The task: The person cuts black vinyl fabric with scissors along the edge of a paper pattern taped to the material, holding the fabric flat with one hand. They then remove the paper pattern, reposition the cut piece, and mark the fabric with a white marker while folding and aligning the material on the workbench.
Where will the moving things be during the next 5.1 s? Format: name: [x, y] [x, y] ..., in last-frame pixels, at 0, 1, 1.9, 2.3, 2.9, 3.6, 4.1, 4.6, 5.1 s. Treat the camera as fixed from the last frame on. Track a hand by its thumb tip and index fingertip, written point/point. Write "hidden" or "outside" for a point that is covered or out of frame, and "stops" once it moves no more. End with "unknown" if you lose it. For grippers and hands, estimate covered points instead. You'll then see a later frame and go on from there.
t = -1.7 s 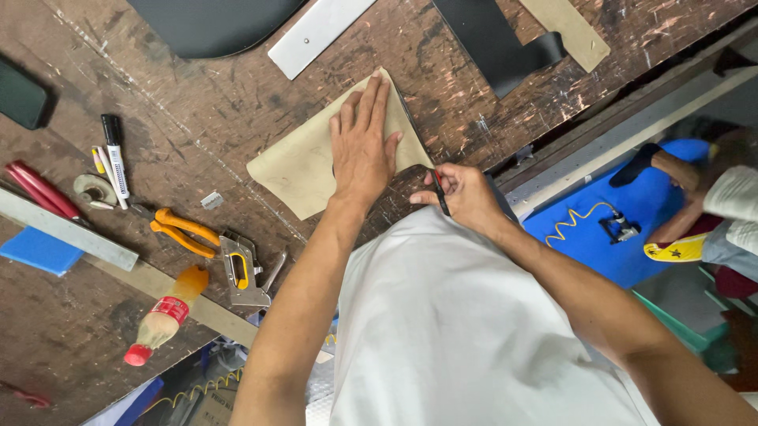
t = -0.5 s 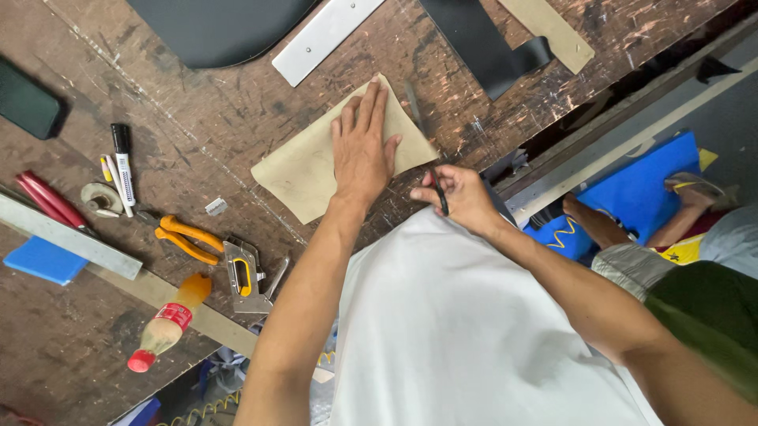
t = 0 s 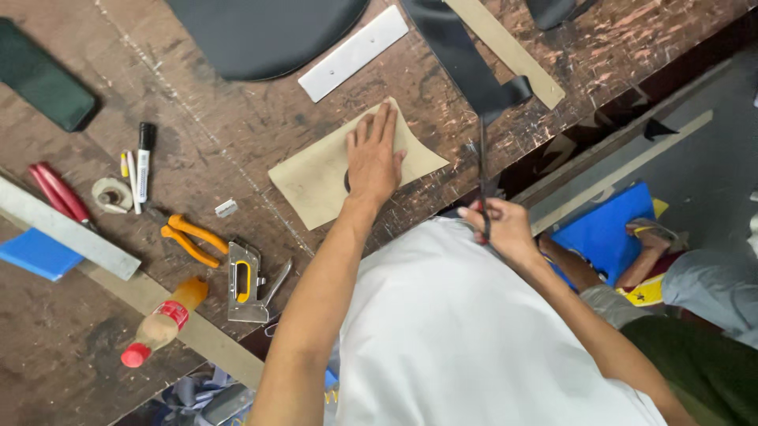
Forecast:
red and black handled scissors: [483, 189] [576, 17] [664, 8] outside outside outside outside stops
cut vinyl piece with beige backing: [349, 166] [372, 136] stops
left hand: [401, 157]/[391, 108] [430, 75]/[416, 58] outside outside outside outside outside outside outside
right hand: [461, 216]/[468, 215] [606, 45]/[595, 25] [702, 40]/[703, 3] outside outside outside unknown

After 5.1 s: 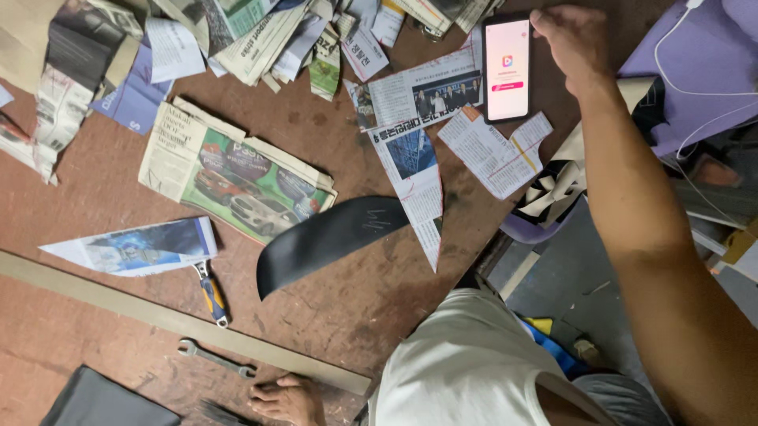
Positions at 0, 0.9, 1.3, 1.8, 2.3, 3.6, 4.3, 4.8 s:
red and black handled scissors: [227, 415] [227, 415] [227, 415] [227, 415] [227, 415] outside [253, 422] hidden
left hand: [275, 369]/[242, 380] [276, 375]/[247, 388] [289, 396]/[257, 396] [303, 410]/[265, 403] [308, 408]/[267, 403] outside outside outside
right hand: [531, 13]/[532, 17] [597, 66]/[590, 73] [565, 254]/[562, 255] [476, 372]/[474, 370] [449, 369]/[451, 367] [399, 382]/[402, 366] [259, 421]/[267, 400] unknown

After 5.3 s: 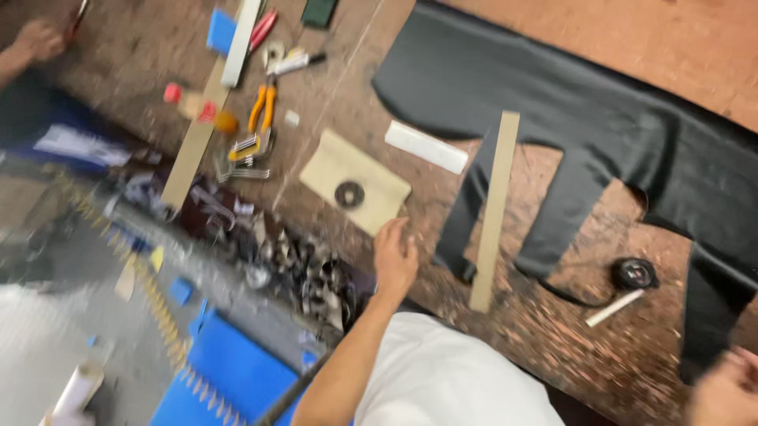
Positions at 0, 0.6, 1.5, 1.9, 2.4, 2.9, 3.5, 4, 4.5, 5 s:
cut vinyl piece with beige backing: [355, 183] [357, 186] [413, 157] [409, 194] [418, 191] [416, 191] [416, 191] [416, 191] [416, 191] [443, 173]
white marking pencil: [615, 308] [615, 308] [615, 308] [615, 308] [635, 326] [435, 256] [403, 241] [414, 251] [451, 253] [549, 273]
left hand: [412, 235]/[402, 215] [360, 211]/[350, 179] [346, 189]/[340, 163] [347, 194]/[345, 169] [393, 235]/[396, 198] [394, 239]/[402, 202] [395, 242]/[405, 202] [396, 244]/[406, 203] [395, 247]/[407, 203] [444, 184]/[461, 174]
right hand: [695, 326]/[707, 326] [407, 205]/[413, 202] [406, 206]/[390, 190] [473, 249]/[474, 240] [618, 330]/[641, 314] [435, 243]/[427, 250] [401, 236]/[400, 220] [413, 242]/[411, 231] [444, 239]/[443, 229] [540, 259]/[540, 251]

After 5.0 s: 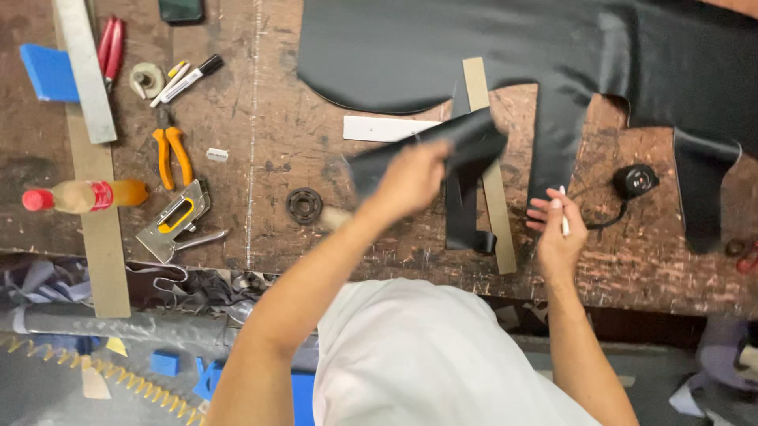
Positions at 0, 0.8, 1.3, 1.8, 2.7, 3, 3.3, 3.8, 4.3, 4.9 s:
cut vinyl piece with beige backing: [426, 154] [415, 36] [415, 35] [414, 43] [413, 33] [404, 35] [405, 28] [409, 29] [410, 36] [410, 36]
white marking pencil: [564, 212] [559, 223] [557, 227] [543, 208] [529, 234] [541, 257] stops
short tan cardboard strip: [490, 166] [490, 166] [490, 166] [490, 166] [498, 171] [521, 197] stops
left hand: [432, 166]/[444, 146] [388, 74]/[382, 74] [358, 81]/[328, 77] [326, 67]/[313, 60] [339, 73]/[327, 75] [332, 76]/[324, 80] [367, 78]/[350, 44] [436, 94]/[421, 49] [436, 95]/[421, 51] [442, 98]/[427, 53]
right hand: [553, 203]/[547, 192] [547, 220]/[540, 210] [546, 224]/[539, 214] [515, 210]/[525, 198] [487, 241]/[509, 235] [496, 260]/[520, 257] stops

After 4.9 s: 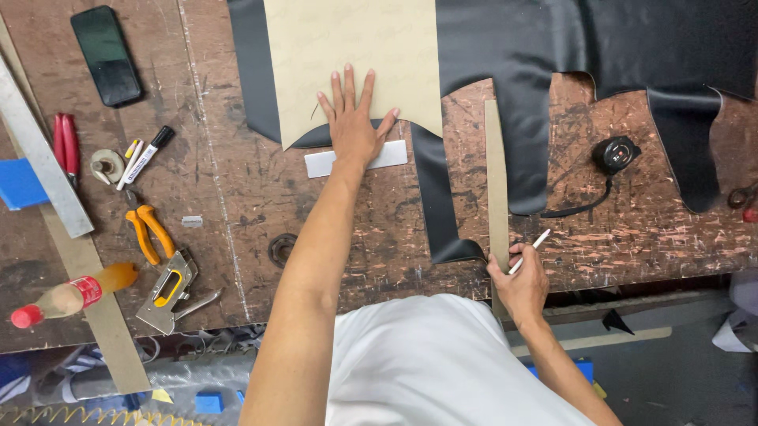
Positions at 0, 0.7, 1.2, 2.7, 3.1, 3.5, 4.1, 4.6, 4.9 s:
round metal bearing: [283, 250] [283, 250] [281, 258] [528, 240] outside outside outside stops
white marking pencil: [529, 252] [529, 252] [402, 149] outside outside outside outside outside [641, 128]
flat rectangular metal plate: [355, 159] [355, 159] [355, 159] outside outside outside outside stops
short tan cardboard strip: [497, 196] [496, 196] [498, 206] [498, 206] [498, 206] [498, 206] [498, 206] [489, 192] [480, 193]
left hand: [398, 112]/[371, 71] [384, 111]/[358, 74] [315, 261]/[295, 243] [530, 248]/[518, 222] outside outside [660, 199]/[651, 181] [523, 263]/[495, 251] [515, 265]/[494, 247]
right hand: [488, 260]/[512, 252] [494, 257]/[513, 250] [392, 182]/[389, 155] outside outside outside outside [717, 154]/[735, 121] [608, 173]/[631, 123]

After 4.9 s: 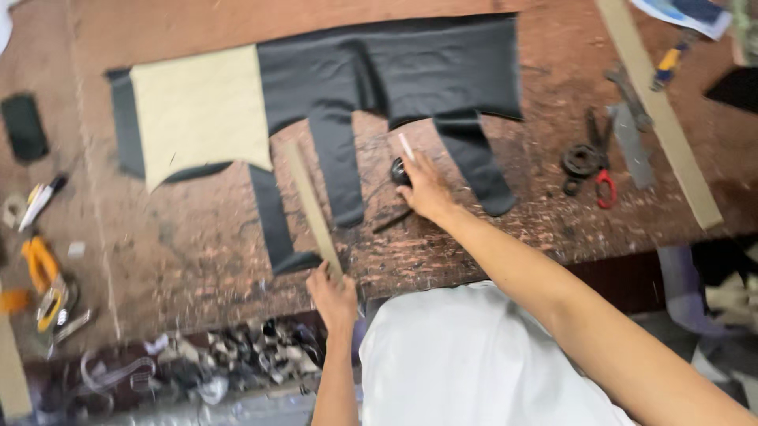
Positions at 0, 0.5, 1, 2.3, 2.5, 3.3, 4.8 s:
white marking pencil: [407, 150] [572, 163] [751, 156] [675, 133] [680, 130] [690, 118] [527, 203]
short tan cardboard strip: [314, 215] [300, 212] [491, 133] [605, 74] [567, 74] [589, 84] [589, 84]
long tan cardboard strip: [648, 89] [648, 89] [648, 89] [688, 58] [691, 56] [691, 39] [659, 83]
black tape measure: [403, 172] [546, 175] [708, 167] [739, 144] stops
large black vinyl sheet: [326, 80] [326, 80] [326, 80] [326, 80] [326, 80] [319, 88] [400, 162]
left hand: [346, 276]/[325, 261] [323, 271]/[313, 266] [502, 185]/[494, 181] [624, 138]/[599, 121] [592, 137]/[568, 119] [508, 127]/[503, 108] [364, 173]/[345, 154]
right hand: [393, 189]/[398, 147] [537, 184]/[559, 156] [699, 172]/[739, 146] [672, 152]/[671, 128] [677, 150]/[676, 125] [680, 145]/[679, 120] [516, 217]/[526, 210]

